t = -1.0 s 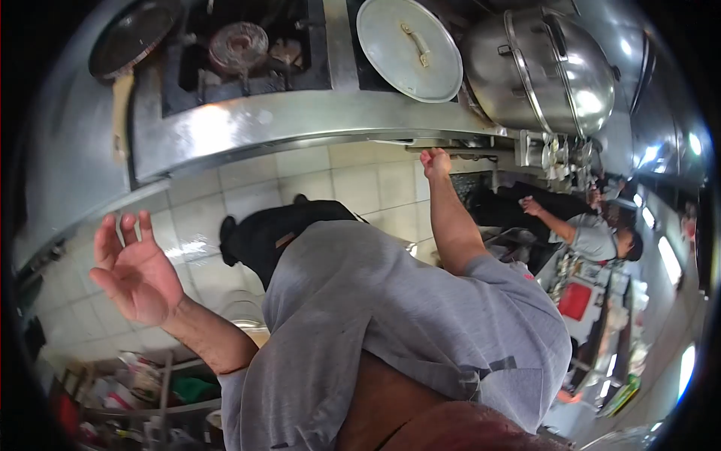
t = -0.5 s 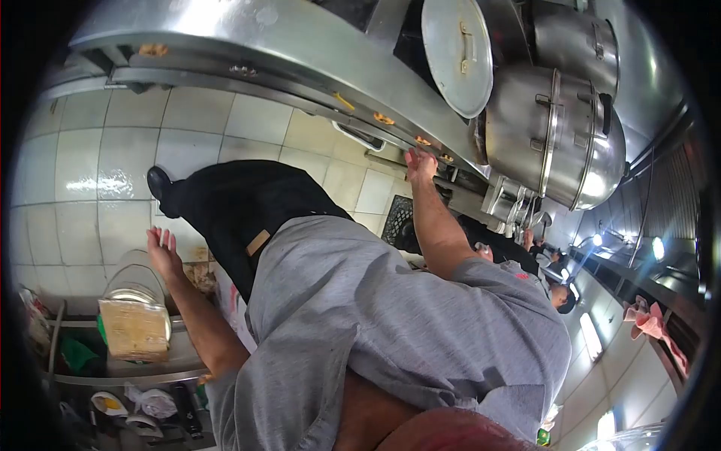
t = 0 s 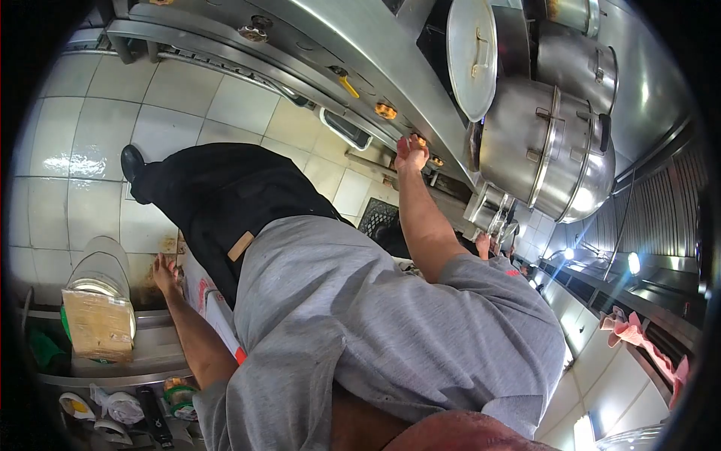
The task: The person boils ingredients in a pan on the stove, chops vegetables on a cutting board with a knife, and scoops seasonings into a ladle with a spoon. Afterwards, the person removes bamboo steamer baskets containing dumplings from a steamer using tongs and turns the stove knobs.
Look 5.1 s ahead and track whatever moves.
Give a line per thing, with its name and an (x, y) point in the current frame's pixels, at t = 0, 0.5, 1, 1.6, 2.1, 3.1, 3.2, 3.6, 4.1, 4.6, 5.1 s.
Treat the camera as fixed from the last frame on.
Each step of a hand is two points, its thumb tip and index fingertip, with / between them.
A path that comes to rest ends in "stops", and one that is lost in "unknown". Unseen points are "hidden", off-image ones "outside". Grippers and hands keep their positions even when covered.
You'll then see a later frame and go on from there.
domed steel steamer lid: (597, 167) (597, 167) (597, 167) (597, 167) (597, 167) (597, 167) (597, 167) (597, 167) (597, 167) (598, 181) (598, 192)
left hand: (159, 253)/(160, 254) (156, 249)/(158, 250) (158, 248)/(159, 248) (156, 247)/(157, 247) (155, 249)/(156, 248) (155, 250)/(156, 250) (155, 250)/(155, 251) (109, 184)/(107, 171) (631, 144)/(620, 111) (608, 127)/(602, 113) (614, 137)/(614, 137)
right hand: (413, 139)/(423, 145) (419, 143)/(410, 140) (424, 141)/(415, 138) (421, 140)/(421, 140) (413, 136)/(423, 141) (416, 136)/(418, 138) (415, 137)/(418, 138) (402, 159)/(411, 155) (376, 211)/(377, 204) (371, 211)/(368, 208) (373, 205)/(371, 201)

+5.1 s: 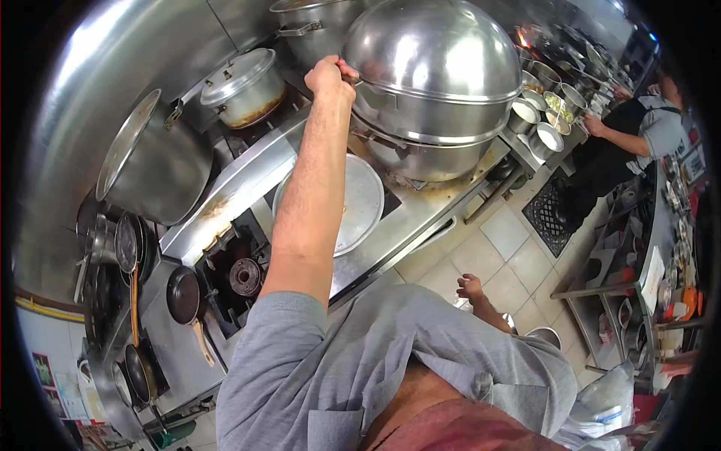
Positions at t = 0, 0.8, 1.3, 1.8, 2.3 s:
domed steel steamer lid: (435, 52) (428, 60) (409, 64) (409, 64) hidden
left hand: (336, 56)/(335, 59) (336, 75)/(328, 76) (253, 358)/(227, 328) outside outside
right hand: (458, 280)/(461, 274) (458, 274)/(458, 270) (360, 330)/(357, 321) (170, 424)/(180, 422) (144, 416)/(146, 416)

